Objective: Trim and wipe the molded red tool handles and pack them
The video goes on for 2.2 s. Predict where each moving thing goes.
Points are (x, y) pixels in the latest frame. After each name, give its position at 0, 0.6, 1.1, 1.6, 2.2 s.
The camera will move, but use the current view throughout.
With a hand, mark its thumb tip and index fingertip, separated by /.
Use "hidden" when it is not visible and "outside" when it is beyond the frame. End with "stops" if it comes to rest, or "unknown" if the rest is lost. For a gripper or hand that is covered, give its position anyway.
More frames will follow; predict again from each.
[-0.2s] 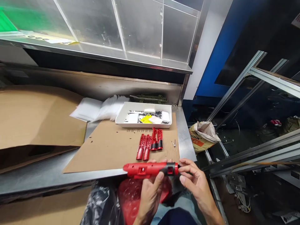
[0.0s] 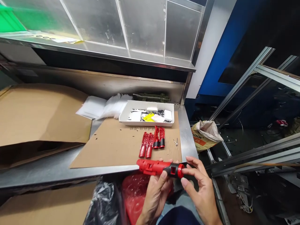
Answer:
red and black tool handle: (160, 168) (170, 170) (164, 167) stops
left hand: (166, 170)/(160, 157) (172, 171)/(170, 159) (170, 170)/(167, 158) (174, 171)/(169, 161) (175, 169)/(171, 159)
right hand: (182, 180)/(179, 174) (181, 178)/(180, 179) (177, 180)/(175, 168) (180, 170)/(178, 164) (183, 168)/(180, 162)

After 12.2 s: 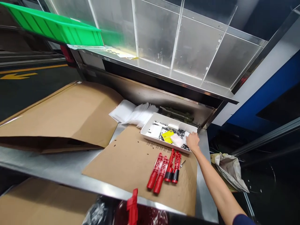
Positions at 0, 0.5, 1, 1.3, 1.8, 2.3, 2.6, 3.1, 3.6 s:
red and black tool handle: hidden hidden (179, 217) outside outside outside outside outside outside
white sponge block: (187, 136) (190, 134) (191, 193) outside (209, 208) outside (208, 207) (214, 193) (219, 193)
right hand: (185, 137)/(188, 135) (188, 131)/(189, 131) (195, 212)/(189, 186) outside/(187, 216) outside/(196, 224) outside/(193, 214) outside/(190, 211) (211, 219)/(196, 195) (218, 215)/(205, 196)

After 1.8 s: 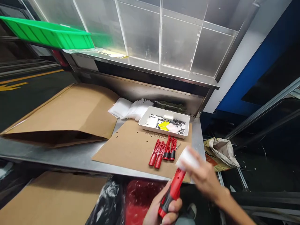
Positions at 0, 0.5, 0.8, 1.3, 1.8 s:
red and black tool handle: (174, 186) (178, 188) (181, 188) (180, 188) (182, 187)
white sponge block: (187, 160) (183, 176) (189, 162) (195, 154) (198, 153)
left hand: (168, 186)/(172, 212) (177, 191)/(173, 204) (177, 185)/(184, 193) (175, 185)/(176, 203) (176, 185)/(180, 175)
right hand: (187, 178)/(177, 167) (188, 180)/(178, 166) (187, 179)/(177, 167) (191, 168)/(182, 158) (196, 165)/(187, 156)

